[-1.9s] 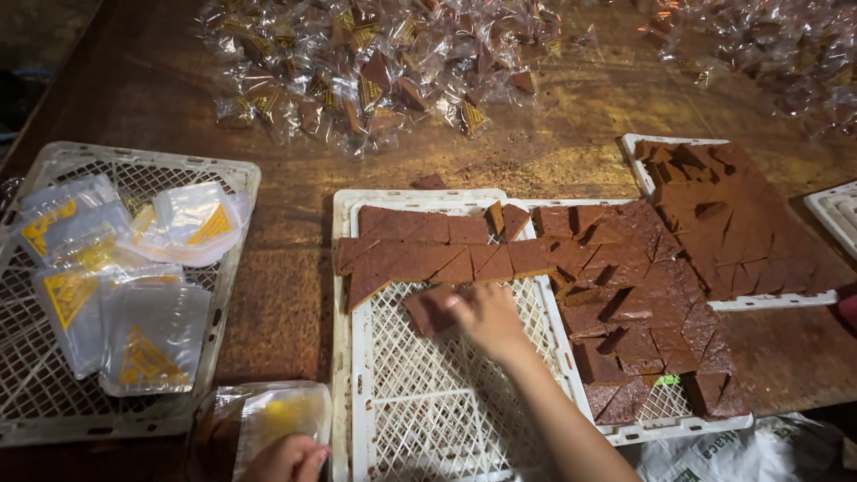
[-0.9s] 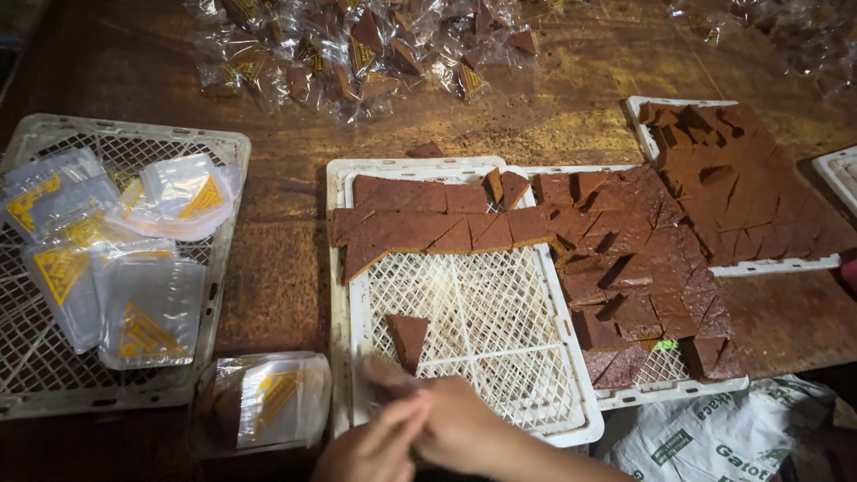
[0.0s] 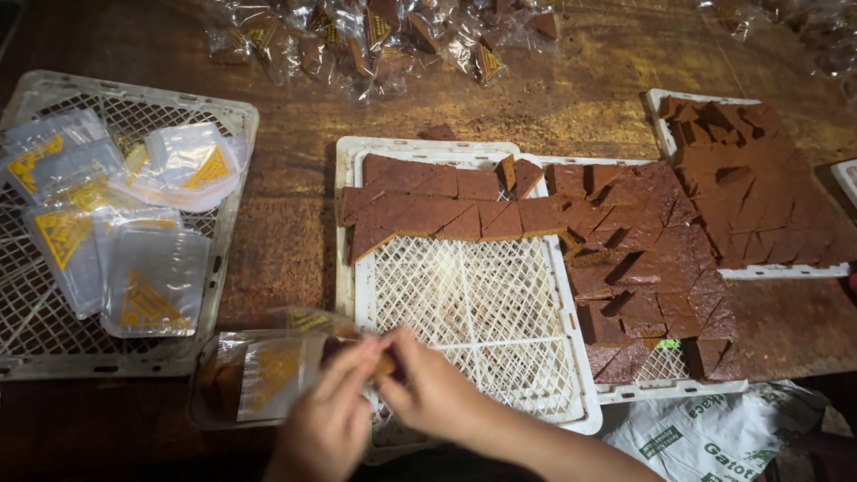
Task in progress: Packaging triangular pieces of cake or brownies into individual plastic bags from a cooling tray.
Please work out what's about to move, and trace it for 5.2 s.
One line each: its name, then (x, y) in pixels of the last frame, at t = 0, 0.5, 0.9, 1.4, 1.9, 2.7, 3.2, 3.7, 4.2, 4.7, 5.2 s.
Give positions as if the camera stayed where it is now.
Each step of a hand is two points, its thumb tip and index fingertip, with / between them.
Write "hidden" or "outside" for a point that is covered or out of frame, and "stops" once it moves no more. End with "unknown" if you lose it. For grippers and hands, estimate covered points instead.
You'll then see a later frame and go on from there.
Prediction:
triangular brown cake piece: (536, 217) (533, 217) (464, 321) (478, 284) (398, 356) hidden hidden hidden hidden hidden hidden
triangular brown cake piece: hidden hidden (452, 334) (459, 318) (444, 268) (327, 337) hidden hidden hidden hidden hidden
triangular brown cake piece: (463, 225) (463, 225) (463, 225) (463, 225) (463, 225) (463, 225) (463, 223) (445, 254) stops
triangular brown cake piece: hidden hidden hidden hidden hidden hidden hidden (455, 302) (430, 338) (439, 397) (444, 379)
clear bag with yellow label: (274, 376) (281, 366) (282, 372) (357, 364) (399, 358) hidden hidden hidden hidden hidden hidden
clear bag with yellow label: hidden hidden hidden hidden hidden hidden (283, 368) (278, 365) (345, 356) (370, 320) (392, 371)
left hand: (351, 396)/(376, 349) (321, 406)/(313, 403) (325, 393)/(327, 407) (364, 395)/(374, 382) (404, 422)/(430, 386) (322, 369)/(321, 314) (309, 401)/(313, 410) (315, 381)/(319, 373) (393, 390)/(395, 368) (405, 402)/(416, 373) (397, 378)/(413, 351)
right hand: (375, 375)/(372, 359) (516, 242)/(514, 177) (468, 342)/(457, 319) (483, 302)/(497, 287) (433, 387)/(438, 406) (365, 358)/(345, 345) (477, 229)/(470, 177) (468, 316)/(469, 302) (459, 340)/(464, 337) (455, 413)/(443, 367) (478, 395)/(480, 381)

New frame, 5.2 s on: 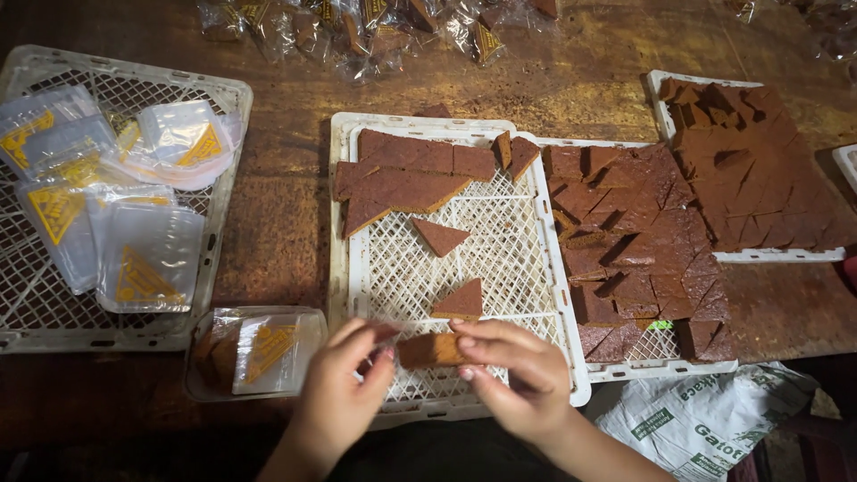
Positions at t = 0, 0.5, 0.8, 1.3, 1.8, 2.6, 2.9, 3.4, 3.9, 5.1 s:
triangular brown cake piece: (439, 237) (439, 237) (439, 237) (439, 237) (439, 237) (411, 299) (422, 358) (380, 286) hidden hidden
triangular brown cake piece: (431, 351) (441, 307) hidden hidden hidden hidden hidden hidden hidden hidden
triangular brown cake piece: (461, 301) (461, 301) (461, 301) (427, 312) (428, 87) hidden hidden hidden hidden hidden
scored brown cake slab: (400, 174) (400, 174) (400, 174) (400, 174) (400, 174) (400, 174) (400, 174) (400, 174) (390, 175) (465, 288)
clear bag with yellow label: (382, 345) (443, 316) hidden hidden hidden hidden hidden hidden hidden hidden
clear bag with yellow label: (268, 352) (268, 352) (268, 344) (306, 330) (430, 93) hidden hidden hidden hidden hidden
clear bag with yellow label: hidden hidden hidden hidden (270, 348) (337, 287) (413, 342) (384, 285) hidden hidden
left hand: (387, 352)/(404, 326) (435, 404)/(473, 368) (296, 392)/(305, 385) (331, 373)/(351, 326) (314, 366)/(314, 338) (382, 347)/(401, 296) (400, 354)/(416, 306) (409, 348)/(429, 301) (422, 371)/(431, 340) (393, 335)/(393, 319)
right hand: (464, 368)/(466, 353) (436, 335)/(444, 291) (488, 282)/(469, 237) (450, 326)/(421, 310) (473, 245)/(463, 187) (381, 302)/(391, 276) (397, 308)/(391, 245) (395, 289)/(393, 237) (348, 128)/(353, 94) (439, 94)/(451, 88)

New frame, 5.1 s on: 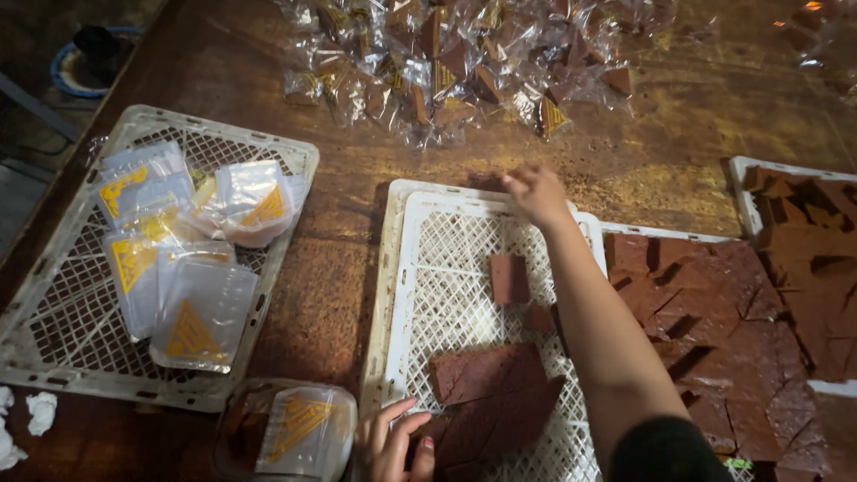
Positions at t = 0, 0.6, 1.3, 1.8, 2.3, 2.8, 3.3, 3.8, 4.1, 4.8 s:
triangular brown cake piece: hidden hidden (478, 396) (466, 416) (470, 431) hidden hidden hidden hidden hidden
triangular brown cake piece: hidden hidden (418, 449) (418, 449) (418, 449) (404, 473) (474, 467) hidden hidden hidden
triangular brown cake piece: hidden hidden hidden hidden hidden hidden hidden (469, 390) (417, 451) hidden
small brown cake scrap: (493, 181) (507, 205) hidden hidden hidden hidden hidden hidden hidden hidden
clear bag with yellow label: (303, 428) (303, 428) (301, 418) (308, 428) (462, 427) hidden hidden hidden hidden hidden
clear bag with yellow label: hidden hidden hidden hidden (293, 447) (306, 428) outside hidden hidden hidden
clear bag with yellow label: hidden hidden hidden hidden hidden hidden hidden hidden (292, 458) (306, 430)
left hand: (426, 437)/(427, 417) (432, 443)/(436, 421) (321, 463)/(334, 461) (328, 458)/(333, 447) (361, 467)/(363, 445) (330, 454)/(332, 436) (375, 478)/(374, 456) (343, 475)/(349, 466) (383, 456)/(404, 401) (315, 443)/(319, 440)
right hand: (501, 177)/(514, 169) (504, 210)/(517, 204) (487, 421)/(480, 379) (481, 439)/(471, 411) (498, 432)/(471, 384) outside (474, 473)/(453, 475) (470, 406)/(474, 372) outside/(415, 453) outside

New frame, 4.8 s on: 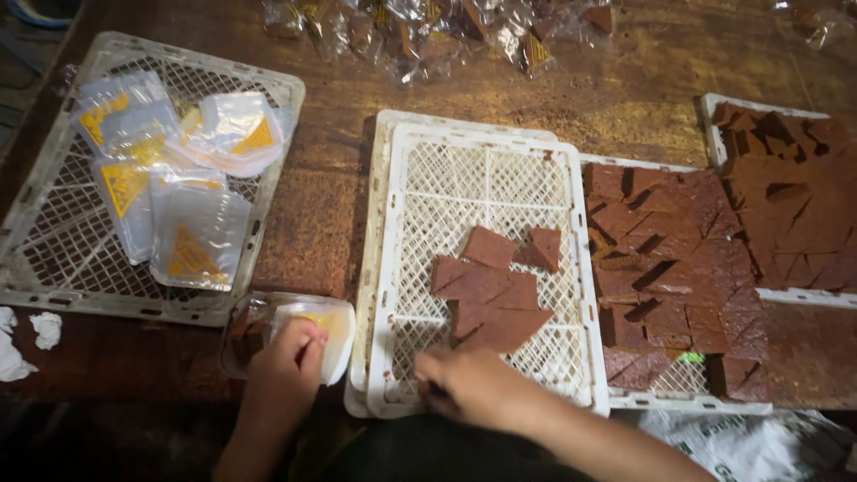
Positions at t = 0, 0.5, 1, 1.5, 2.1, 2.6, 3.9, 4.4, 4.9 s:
triangular brown cake piece: (431, 379) (423, 325) (450, 346) hidden hidden hidden hidden hidden hidden
triangular brown cake piece: hidden hidden hidden (463, 266) (457, 319) hidden hidden hidden hidden
triangular brown cake piece: hidden hidden hidden hidden hidden (457, 275) (402, 339) (393, 41) hidden
triangular brown cake piece: hidden hidden hidden hidden hidden hidden (499, 297) (499, 297) (403, 345)
clear bag with yellow label: (308, 328) (315, 328) (446, 353) hidden hidden hidden hidden hidden hidden
clear bag with yellow label: hidden hidden (302, 344) (311, 335) (463, 332) hidden hidden hidden hidden
clear bag with yellow label: hidden hidden hidden hidden hidden hidden (300, 348) (304, 335) (364, 340)
left hand: (316, 344)/(319, 342) (341, 339)/(353, 322) (395, 386)/(426, 375) (330, 360)/(334, 360) (378, 348)/(376, 336) (330, 348)/(323, 349) (387, 350)/(404, 306) (322, 370)/(341, 362) (362, 358)/(376, 312)
right hand: (435, 403)/(427, 392) (433, 342)/(420, 325) (479, 332)/(429, 331) (454, 273)/(447, 267) (470, 316)/(431, 308) (455, 285)/(442, 246) (431, 366)/(403, 344) (522, 261)/(518, 241) (428, 354)/(407, 338)

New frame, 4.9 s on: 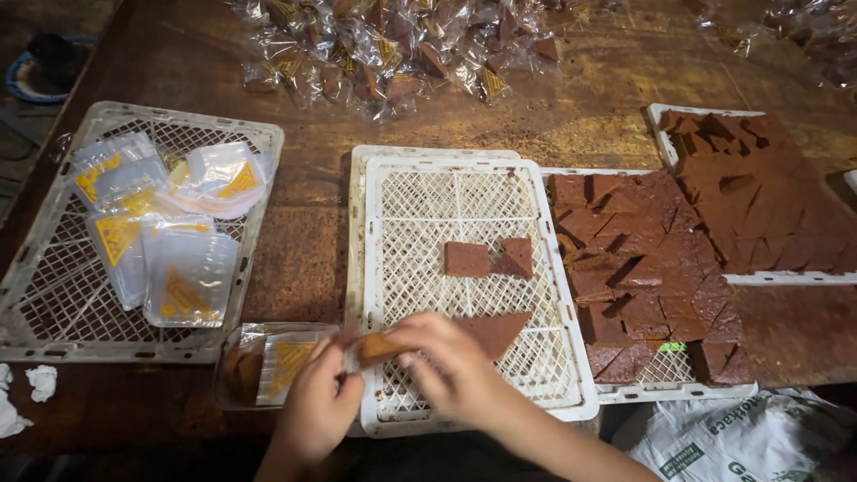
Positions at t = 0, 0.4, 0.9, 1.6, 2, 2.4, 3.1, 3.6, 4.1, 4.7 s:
triangular brown cake piece: (379, 348) (446, 275) hidden hidden hidden hidden hidden hidden hidden hidden
triangular brown cake piece: hidden hidden (457, 303) (419, 247) hidden hidden hidden hidden hidden hidden
triangular brown cake piece: (495, 332) (495, 332) (495, 332) (495, 332) (450, 326) (440, 324) (390, 346) hidden hidden hidden
triangular brown cake piece: hidden hidden hidden hidden hidden hidden (439, 306) (443, 305) (354, 360) (464, 368)
clear bag with yellow label: (345, 351) (440, 275) hidden hidden hidden hidden hidden hidden hidden hidden
clear bag with yellow label: hidden (286, 361) (295, 355) (417, 247) hidden hidden hidden hidden hidden hidden
clear bag with yellow label: hidden hidden hidden (289, 365) (296, 354) (311, 366) (393, 343) hidden hidden hidden
left hand: (350, 377)/(361, 331) (342, 378)/(335, 351) (324, 380)/(324, 379) (326, 389)/(338, 353) (308, 377)/(324, 366) (341, 389)/(346, 378) (410, 413)/(443, 391) (318, 376)/(327, 364) (339, 373)/(357, 326) (387, 382)/(404, 359)
right hand: (403, 355)/(383, 342) (484, 288)/(441, 255) (477, 319)/(476, 316) (497, 318)/(477, 294) (467, 348)/(460, 313) (455, 333)/(454, 325) (412, 366)/(409, 336) (451, 293)/(457, 289) (405, 376)/(363, 358) (473, 366)/(441, 368)

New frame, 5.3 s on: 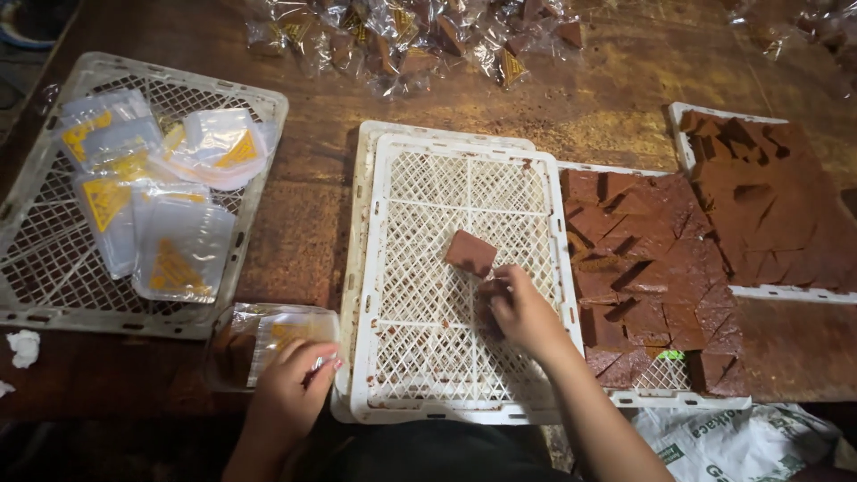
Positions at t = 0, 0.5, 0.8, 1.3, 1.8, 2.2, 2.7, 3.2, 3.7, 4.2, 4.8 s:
rectangular brown cake piece: (470, 253) (470, 253) (470, 253) (470, 253) (461, 263) (455, 271) (429, 321) (419, 348) (386, 92) hidden hidden
triangular brown cake piece: (495, 292) (404, 324) (451, 164) hidden hidden hidden hidden hidden hidden hidden hidden
triangular brown cake piece: (487, 308) (482, 325) (478, 340) (399, 324) (434, 255) hidden hidden hidden hidden hidden hidden
triangular brown cake piece: hidden hidden hidden hidden hidden hidden hidden hidden (423, 359) (419, 352) (445, 419)
clear bag with yellow label: (295, 341) (401, 327) (453, 180) hidden hidden hidden hidden hidden hidden hidden hidden
clear bag with yellow label: hidden hidden hidden hidden hidden hidden hidden (285, 353) (291, 347) (308, 353) (440, 432)
left hand: (333, 364)/(336, 352) (415, 395)/(452, 367) (317, 373)/(330, 353) (338, 354)/(356, 334) (342, 355)/(350, 338) (312, 376)/(321, 364) (365, 371)/(374, 343) (409, 373)/(422, 338) (312, 373)/(330, 360) (325, 363)/(345, 332) (416, 412)/(457, 385)
right hand: (494, 301)/(493, 284) (428, 337)/(437, 321) (511, 303)/(495, 249) (413, 330)/(396, 313) (465, 276)/(441, 221) (464, 269)/(470, 261) (445, 320)/(449, 314) (445, 359)/(427, 350) (507, 314)/(494, 279) (435, 366)/(427, 340) (476, 407)/(467, 406)

